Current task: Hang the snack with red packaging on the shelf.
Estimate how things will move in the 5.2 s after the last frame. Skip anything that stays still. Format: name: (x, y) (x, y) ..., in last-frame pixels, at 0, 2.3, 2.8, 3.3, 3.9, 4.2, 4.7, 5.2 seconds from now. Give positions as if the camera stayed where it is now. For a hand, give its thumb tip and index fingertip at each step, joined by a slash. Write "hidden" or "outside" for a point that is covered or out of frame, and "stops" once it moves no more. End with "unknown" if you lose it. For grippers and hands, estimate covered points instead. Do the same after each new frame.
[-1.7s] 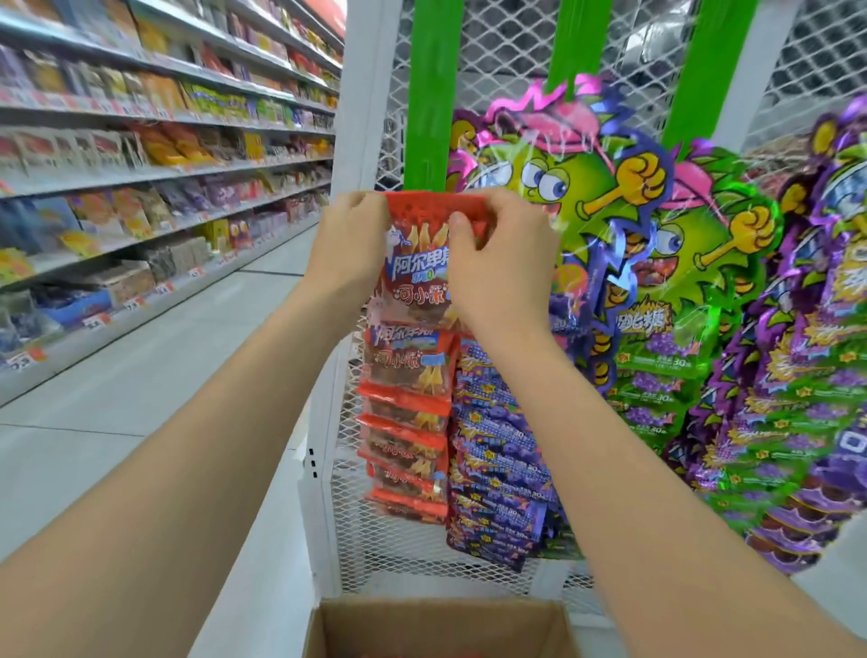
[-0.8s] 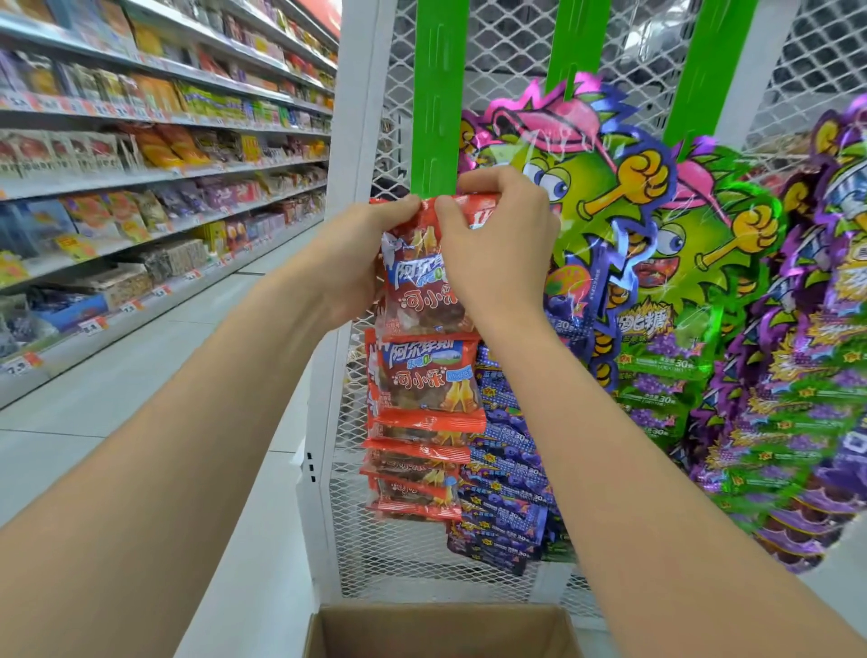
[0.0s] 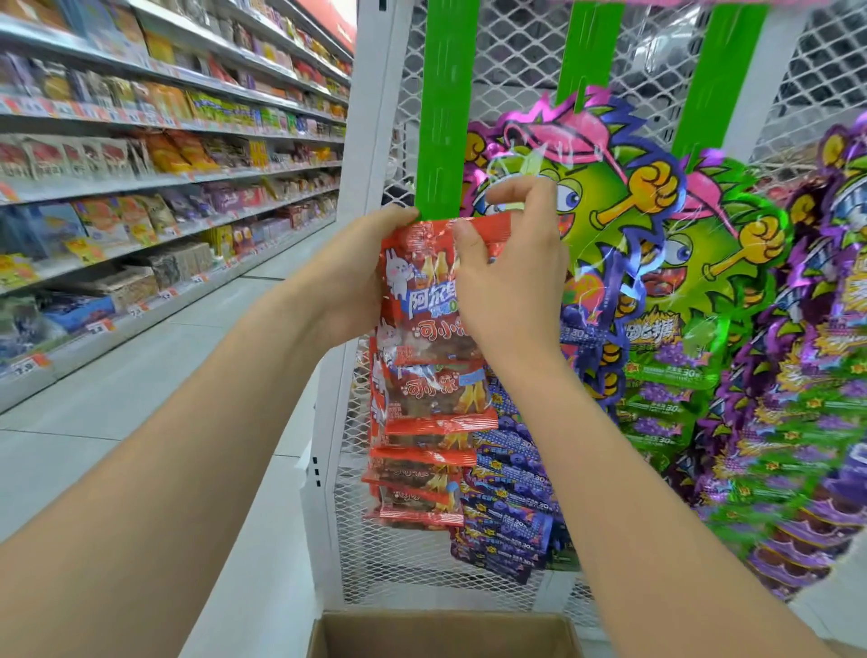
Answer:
red snack packet: (431, 292) hidden (412, 329) stops
red snack packet: hidden outside (437, 583) (468, 273) (441, 237) (444, 239) (447, 274) (451, 256)
right hand: (464, 224)/(495, 201) outside (453, 592)/(446, 560) (499, 204)/(495, 214) (460, 135)/(483, 121) (464, 128)/(492, 117) (464, 172)/(483, 150) (483, 162)/(502, 129)

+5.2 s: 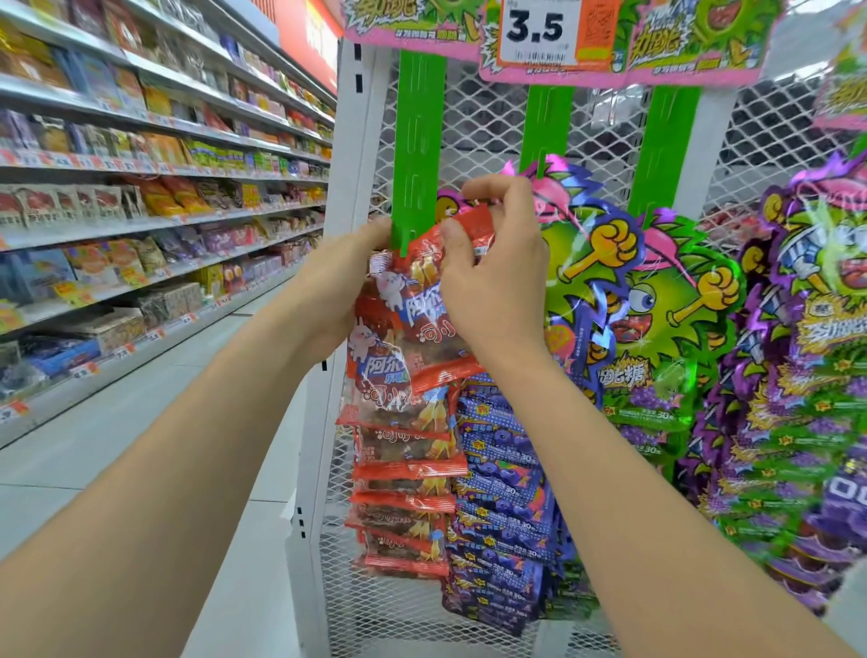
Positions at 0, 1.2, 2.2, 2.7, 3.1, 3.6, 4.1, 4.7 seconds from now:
red snack packet: (431, 305) (423, 311) hidden hidden hidden (415, 296) stops
red snack packet: outside outside outside outside outside outside (437, 368) (420, 219)
left hand: (396, 227)/(422, 249) (406, 243)/(420, 251) outside outside outside (396, 626)/(408, 637) (389, 295)/(399, 253) (424, 160)/(427, 183)
right hand: (453, 227)/(469, 198) (434, 229)/(456, 214) outside outside outside (443, 621)/(460, 583) (476, 326)/(474, 344) (442, 141)/(455, 135)

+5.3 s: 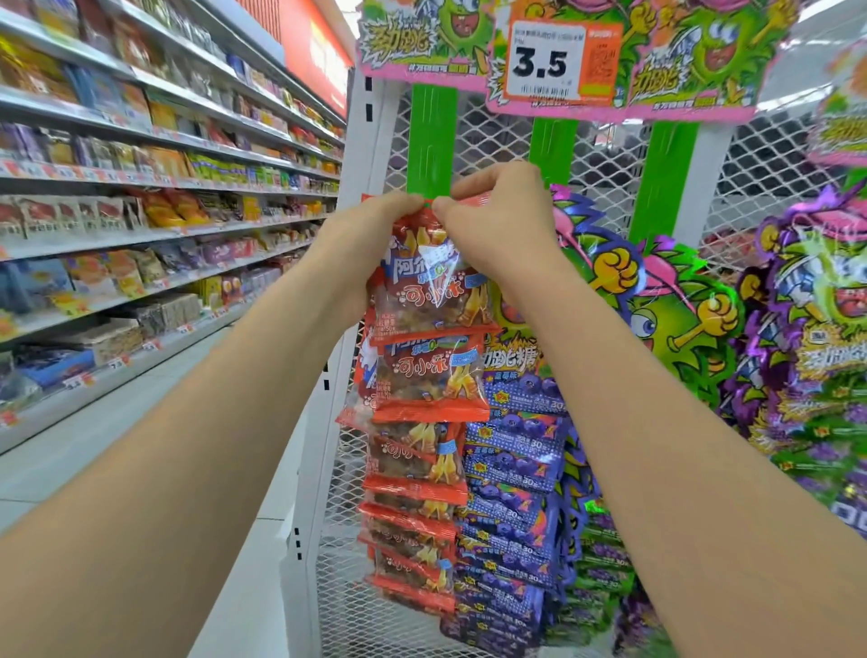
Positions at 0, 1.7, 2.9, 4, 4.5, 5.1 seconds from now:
red snack packet: (427, 271) hidden (404, 331) stops
red snack packet: hidden outside (441, 323) (437, 218) (424, 266) (424, 266)
left hand: (429, 204)/(430, 219) outside (376, 225)/(386, 208) (422, 144)/(432, 162) (398, 275)/(383, 241) outside
right hand: (439, 197)/(448, 195) outside (479, 265)/(478, 285) (453, 140)/(466, 173) (470, 271)/(471, 255) outside

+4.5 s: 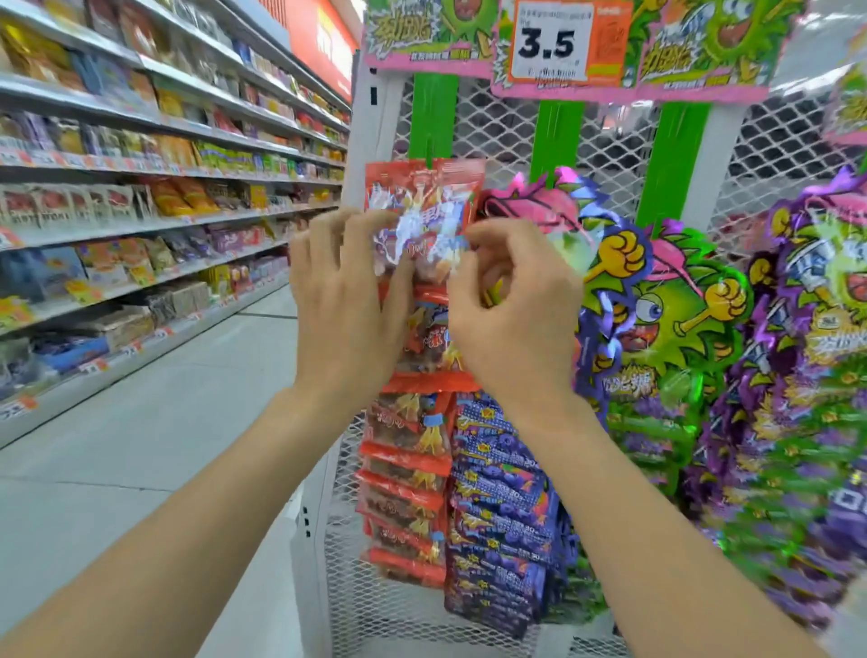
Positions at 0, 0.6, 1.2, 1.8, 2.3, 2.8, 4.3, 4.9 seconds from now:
red snack packet: outside outside outside outside outside (418, 599) (437, 187) (428, 200)
left hand: (402, 263)/(388, 229) outside unknown
right hand: (474, 259)/(475, 243) outside outside outside outside/(433, 656) (447, 545)/(447, 538) (462, 110)/(458, 120) (462, 512)/(447, 511)

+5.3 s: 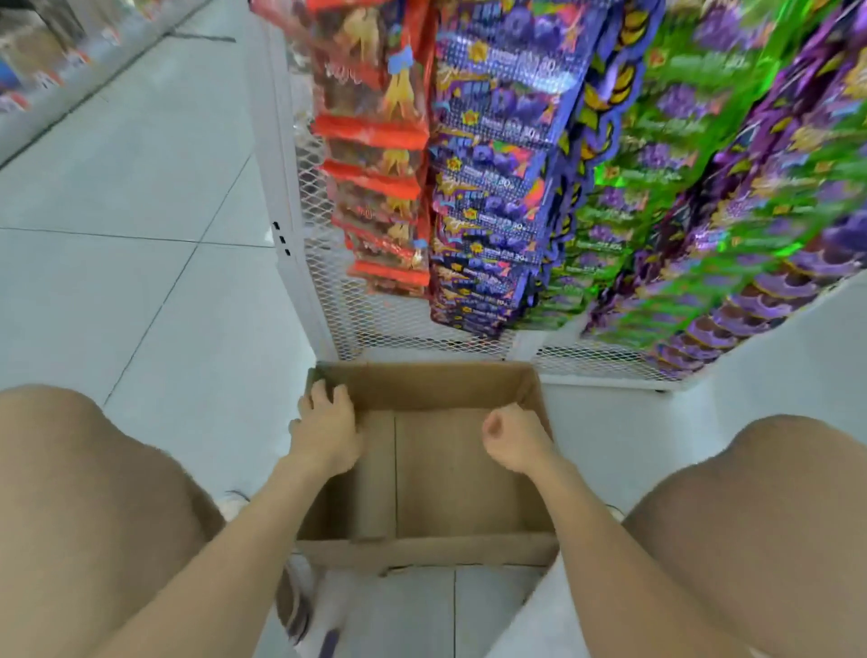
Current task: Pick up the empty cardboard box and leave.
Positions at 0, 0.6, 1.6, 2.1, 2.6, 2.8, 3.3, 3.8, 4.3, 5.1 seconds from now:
open cardboard box: (427, 465) (407, 506) hidden outside outside outside outside outside outside outside
left hand: (357, 426)/(337, 390) (282, 494)/(271, 490) outside outside outside outside outside outside outside outside
right hand: (489, 441)/(482, 439) (523, 478)/(528, 479) outside outside outside outside outside outside outside outside

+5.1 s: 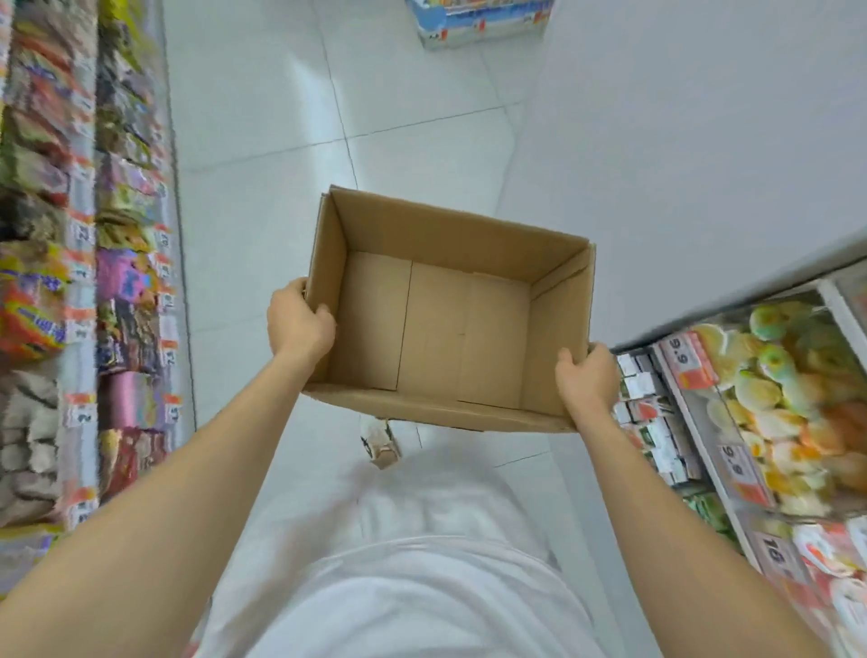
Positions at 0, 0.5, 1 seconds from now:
open cardboard box: (450, 315) (480, 231) (473, 298)
left hand: (317, 311)/(323, 300) (414, 161)/(420, 152) (452, 237)/(460, 235)
right hand: (568, 351)/(580, 353) (521, 323)/(524, 331) (475, 367)/(477, 370)

